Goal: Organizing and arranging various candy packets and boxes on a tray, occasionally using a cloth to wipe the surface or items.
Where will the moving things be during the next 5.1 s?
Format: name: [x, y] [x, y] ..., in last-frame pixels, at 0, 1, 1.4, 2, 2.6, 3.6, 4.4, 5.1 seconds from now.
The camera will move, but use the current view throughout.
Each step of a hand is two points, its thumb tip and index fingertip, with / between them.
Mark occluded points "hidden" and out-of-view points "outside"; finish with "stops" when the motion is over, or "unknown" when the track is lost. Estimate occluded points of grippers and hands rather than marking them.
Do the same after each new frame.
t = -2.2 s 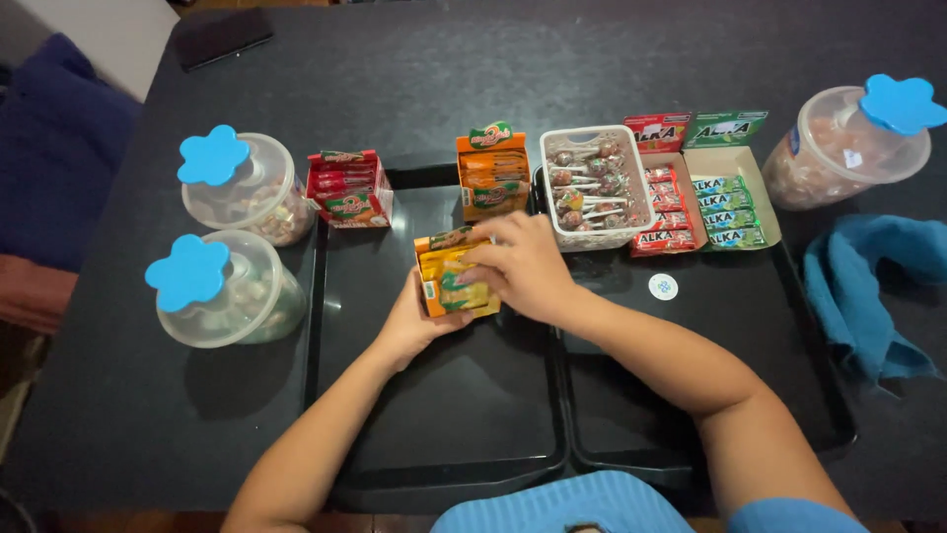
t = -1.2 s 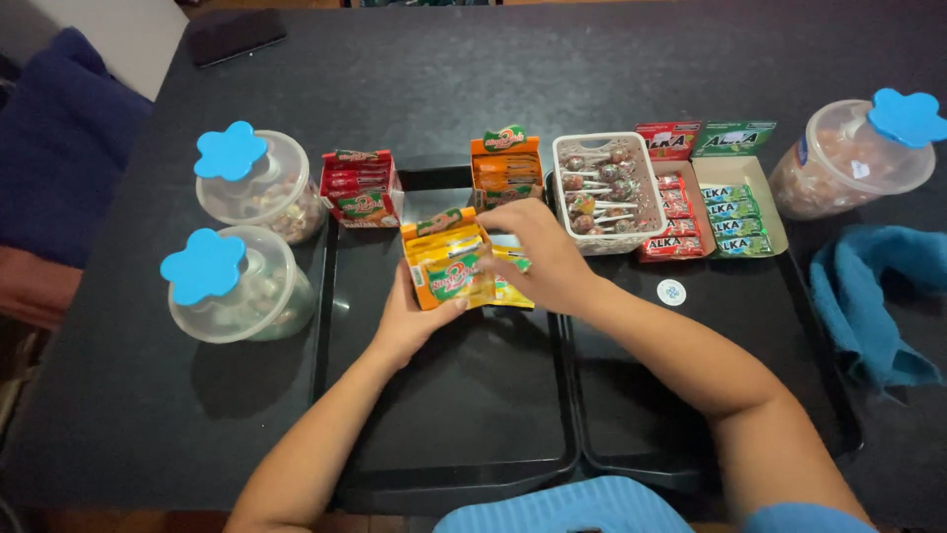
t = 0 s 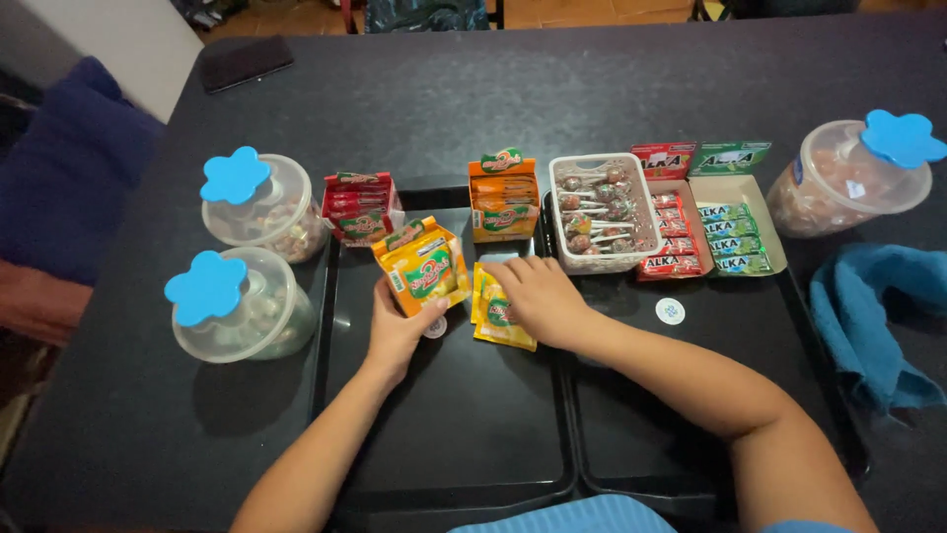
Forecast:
orange-yellow cardboard display box: [420, 268] [409, 262] [423, 269] [444, 295] [426, 268] [447, 281] [447, 290] [451, 291]
yellow sachet: [505, 315] hidden hidden hidden [507, 285] stops
yellow sachet: hidden hidden hidden [451, 290] [510, 343] stops
yellow sachet: hidden hidden hidden hidden hidden [465, 291] [500, 383] [500, 383]
left hand: [447, 303]/[403, 274] [440, 294]/[390, 270] [458, 302]/[404, 266] [475, 328]/[427, 276] [458, 304]/[408, 274] [473, 325]/[427, 278] [476, 327]/[429, 277] [477, 331]/[436, 277]
right hand: [510, 312]/[485, 269] [489, 313]/[478, 290] [497, 304]/[480, 282] [448, 277]/[447, 265] [503, 346]/[485, 307] [481, 262]/[481, 247] [460, 301]/[454, 273] [458, 258]/[466, 228]

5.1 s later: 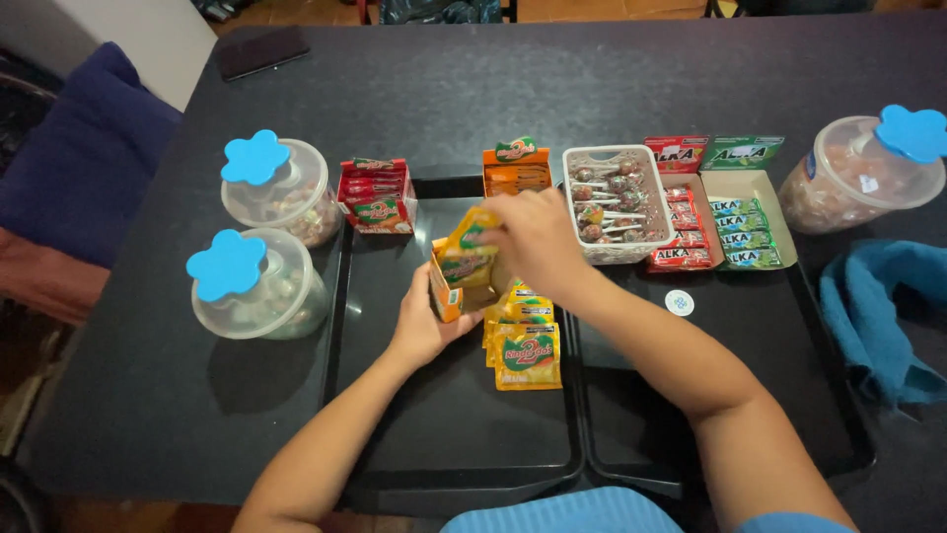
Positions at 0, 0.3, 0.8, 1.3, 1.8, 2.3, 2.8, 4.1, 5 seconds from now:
orange-yellow cardboard display box: [462, 277] [441, 255] [453, 262] [467, 283] [447, 260] [453, 261] [474, 286] [574, 285] [622, 235]
blue cloth: [876, 311] [876, 311] [876, 311] [876, 311] [876, 311] [876, 311] [876, 311] [876, 311] [903, 297]
yellow sachet: [475, 241] [518, 301] [535, 360] stops
yellow sachet: hidden hidden hidden hidden [504, 280] [534, 407] [543, 385] stops
left hand: [487, 317]/[447, 263] [467, 295]/[418, 255] [477, 303]/[427, 257] [494, 328]/[455, 270] [466, 302]/[421, 258] [478, 306]/[430, 261] [501, 331]/[461, 270] [566, 367]/[520, 241] [537, 229]/[623, 220]
right hand: [471, 242]/[480, 212] [533, 300]/[518, 271] [497, 317]/[494, 291] [479, 274]/[463, 243] [517, 275]/[513, 255] [527, 388]/[511, 366] [478, 273]/[467, 259] [578, 328]/[622, 212] [930, 293]/[945, 240]

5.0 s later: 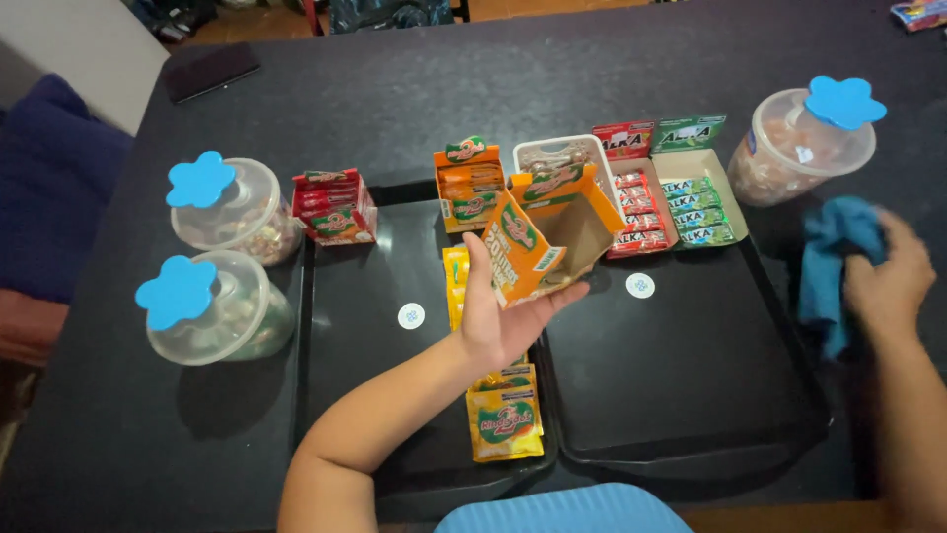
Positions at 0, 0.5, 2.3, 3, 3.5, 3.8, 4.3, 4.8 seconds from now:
orange-yellow cardboard display box: [550, 234] [620, 275] [432, 283] [461, 268] [397, 231] stops
blue cloth: [836, 266] [638, 354] hidden [833, 294] [833, 294] [833, 294] [833, 294] [823, 252]
left hand: [465, 236]/[553, 219] [598, 360]/[576, 262] [361, 289]/[415, 253] [407, 310]/[401, 247] [406, 270]/[345, 205] [401, 266]/[342, 207] [407, 286]/[376, 262] [506, 430]/[507, 362]
right hand: [861, 260]/[870, 209] [617, 294]/[658, 309] unknown

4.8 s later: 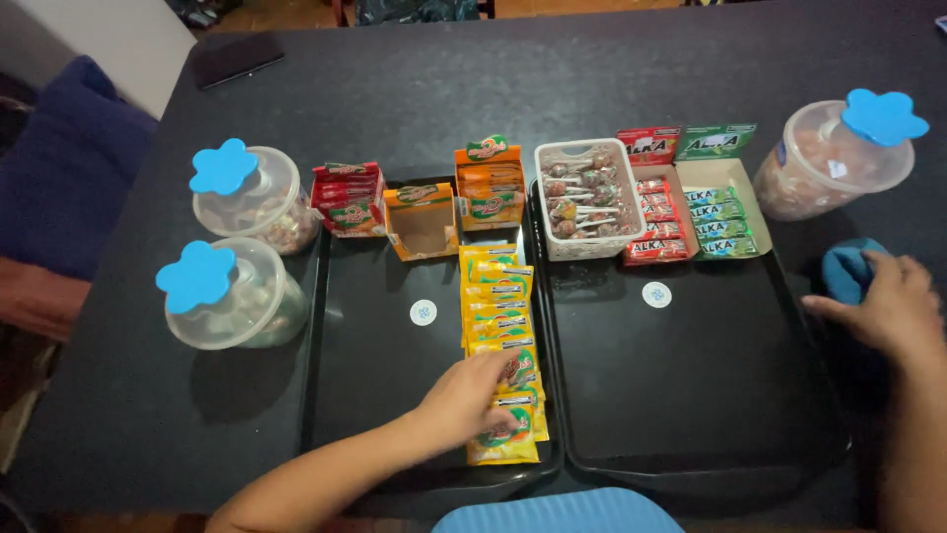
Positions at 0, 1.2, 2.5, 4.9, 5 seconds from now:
blue cloth: [854, 271] [680, 307] [623, 282] [659, 467] [685, 479]
yellow sachet: [502, 429] [509, 386] [592, 336] [605, 304] [599, 318]
left hand: [515, 433]/[520, 365] [504, 356]/[495, 354] [589, 361]/[605, 297] [627, 264]/[608, 254] [628, 283]/[608, 274]
right hand: [810, 298]/[869, 255] [684, 318]/[691, 256] [614, 251]/[624, 190] [568, 431]/[553, 412] [608, 454]/[604, 456]

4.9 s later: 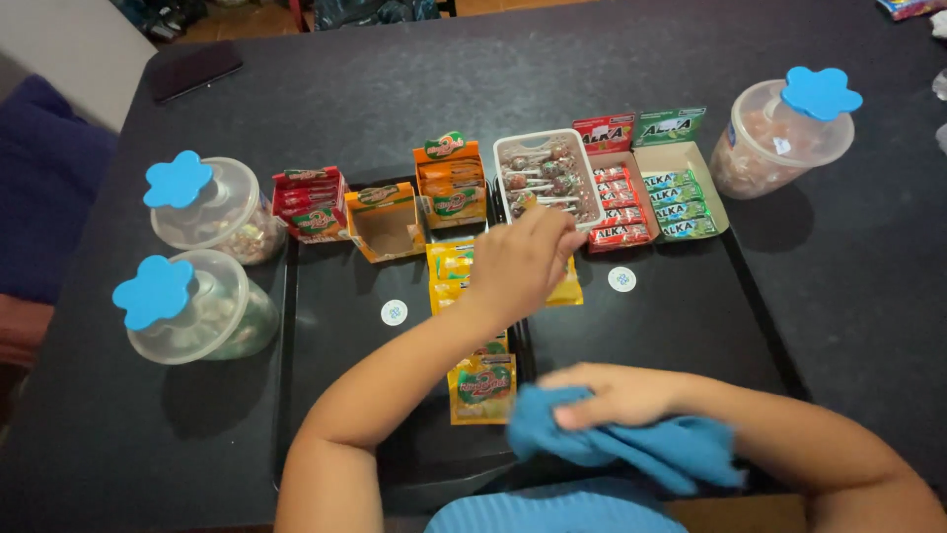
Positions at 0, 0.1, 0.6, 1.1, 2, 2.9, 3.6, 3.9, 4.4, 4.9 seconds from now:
blue cloth: [621, 440] [639, 447] [637, 410] [634, 399] [540, 326] [605, 334] [598, 438] [674, 456] [629, 364] [608, 360]
yellow sachet: [481, 387] [481, 387] [481, 387] [481, 387] [481, 387] [481, 387] [481, 387] [481, 387] [480, 387] [485, 363]
yellow sachet: [482, 389] [482, 389] [482, 389] [477, 371] hidden [555, 303] [609, 364] [567, 306] [562, 325] [562, 325]
left hand: [585, 246]/[568, 238] [592, 266]/[574, 259] [508, 390]/[511, 324] [465, 376]/[476, 330] [538, 511]/[570, 349] [529, 272]/[526, 266] [620, 322]/[579, 304] [587, 265]/[556, 263] [513, 362]/[509, 316] [487, 370]/[486, 341]
right hand: [542, 415]/[529, 398] [577, 433]/[576, 436] [595, 391]/[557, 389] [600, 376]/[554, 357] [556, 372]/[527, 282] [607, 272]/[588, 261] [555, 371]/[526, 366] [681, 452]/[603, 417] [624, 343]/[606, 308] [598, 340]/[585, 307]

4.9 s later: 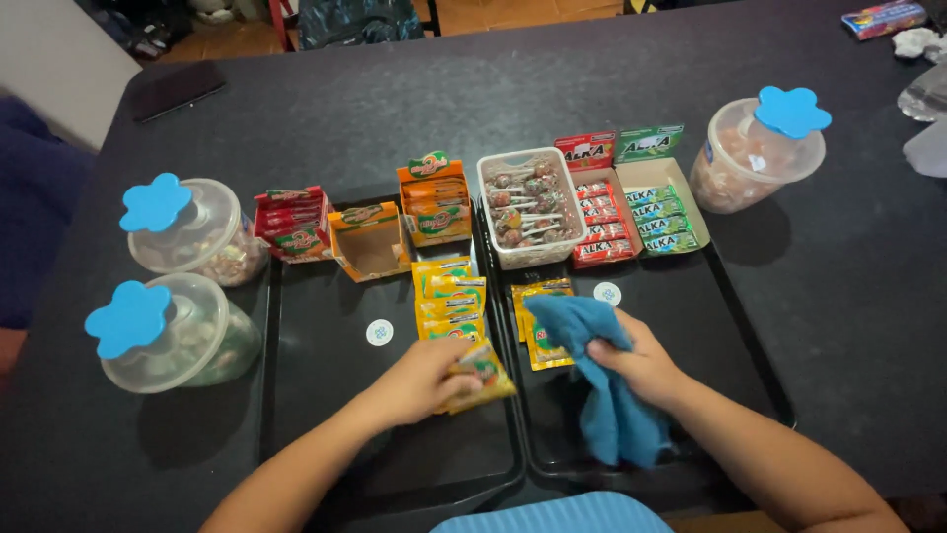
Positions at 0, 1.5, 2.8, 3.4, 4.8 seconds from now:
blue cloth: [599, 370] [606, 268] [492, 326] [727, 159] [577, 245]
yellow sachet: [453, 335] [453, 335] [453, 335] [453, 335] [597, 334]
yellow sachet: [476, 378] [503, 279] [496, 393] [542, 349] hidden
left hand: [478, 383]/[477, 354] [500, 295]/[514, 290] [468, 438]/[491, 382] [564, 343]/[543, 313] [600, 449]/[589, 276]
right hand: [589, 350]/[575, 318] [632, 232]/[618, 203] [486, 301]/[464, 259] [749, 152]/[762, 100] [615, 283]/[559, 190]

